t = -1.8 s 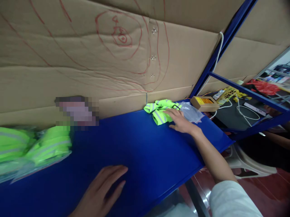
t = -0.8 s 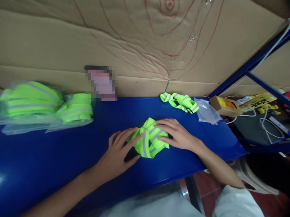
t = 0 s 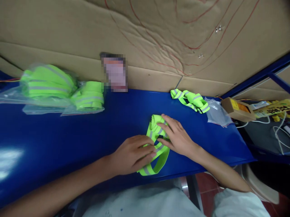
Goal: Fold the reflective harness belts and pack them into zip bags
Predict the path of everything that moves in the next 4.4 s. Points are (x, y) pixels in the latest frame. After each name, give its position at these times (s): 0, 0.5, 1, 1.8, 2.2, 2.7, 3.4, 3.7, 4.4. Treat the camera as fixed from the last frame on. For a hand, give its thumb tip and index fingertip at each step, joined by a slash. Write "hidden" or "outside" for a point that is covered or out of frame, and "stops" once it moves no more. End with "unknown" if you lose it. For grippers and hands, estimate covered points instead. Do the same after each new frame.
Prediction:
neon green reflective harness belt: (155, 145) (160, 137) (156, 138) (146, 130) (146, 127) (152, 126) (144, 131) (144, 136) (138, 139)
left hand: (153, 155)/(156, 154) (160, 184)/(170, 157) (144, 188)/(161, 166) (152, 158)/(156, 138) (151, 157)/(157, 139) (151, 156)/(157, 140) (124, 168)/(138, 149) (114, 171)/(132, 150) (175, 119)/(180, 115)
right hand: (159, 139)/(157, 125) (176, 106)/(174, 95) (176, 112)/(178, 101) (183, 119)/(178, 111) (161, 126)/(162, 113) (206, 106)/(204, 97) (189, 115)/(195, 105) (181, 118)/(183, 110) (175, 120)/(180, 116)

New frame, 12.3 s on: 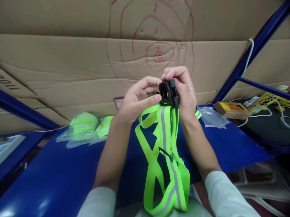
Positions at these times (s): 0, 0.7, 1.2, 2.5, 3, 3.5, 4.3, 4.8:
neon green reflective harness belt: (164, 151) (164, 137) (160, 130) hidden hidden (160, 130) (157, 125) (159, 129)
left hand: (164, 99)/(162, 88) (175, 104)/(167, 79) (140, 86)/(132, 71) unknown
right hand: (171, 77)/(167, 82) (173, 77)/(167, 69) (189, 66)/(178, 67) unknown

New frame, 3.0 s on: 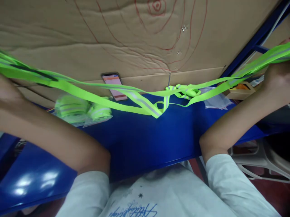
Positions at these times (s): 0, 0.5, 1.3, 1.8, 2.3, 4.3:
neon green reflective harness belt: hidden (156, 110) (151, 104) (155, 110) (157, 109) (169, 128)

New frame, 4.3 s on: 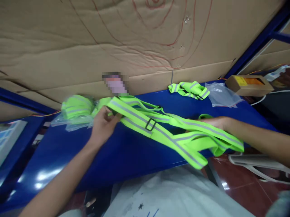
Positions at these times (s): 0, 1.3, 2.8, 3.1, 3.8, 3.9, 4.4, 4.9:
neon green reflective harness belt: (172, 130) (168, 122) (147, 128) (150, 129) (150, 127) (148, 127) (142, 127) (143, 128)
left hand: (124, 113)/(114, 114) (124, 126)/(125, 115) (105, 144)/(98, 123) unknown
right hand: (187, 119)/(186, 135) (159, 108)/(159, 107) (195, 120)/(190, 111) (192, 134)/(188, 122) (208, 124)/(203, 121) (208, 126)/(203, 122) (212, 122)/(202, 116) (198, 130)/(192, 128)

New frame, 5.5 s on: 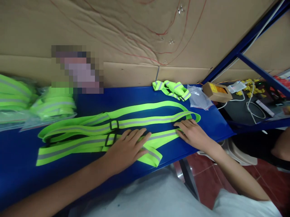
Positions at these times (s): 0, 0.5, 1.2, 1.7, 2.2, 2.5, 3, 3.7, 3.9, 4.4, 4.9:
neon green reflective harness belt: (122, 131) (125, 130) (125, 133) (124, 134) (123, 135) (122, 136) (121, 134) (130, 130) (130, 131) (133, 132) (137, 132)
left hand: (148, 150)/(151, 134) (119, 130)/(121, 111) (114, 119)/(114, 120) (113, 121)/(111, 121) (113, 123)/(111, 122) (113, 123)/(112, 120) (129, 125)/(129, 123) (125, 101)/(124, 100) (118, 108)/(119, 102) (82, 131)/(85, 117) (73, 113)/(76, 111)
right hand: (177, 130)/(174, 126) (180, 114)/(178, 112) (180, 109)/(180, 109) (189, 120)/(189, 115) (186, 114)/(189, 117) (192, 110)/(191, 108) (184, 109)/(181, 107) (184, 101)/(181, 99) (182, 102)/(180, 101) (169, 111)/(164, 99) (167, 109)/(164, 106)

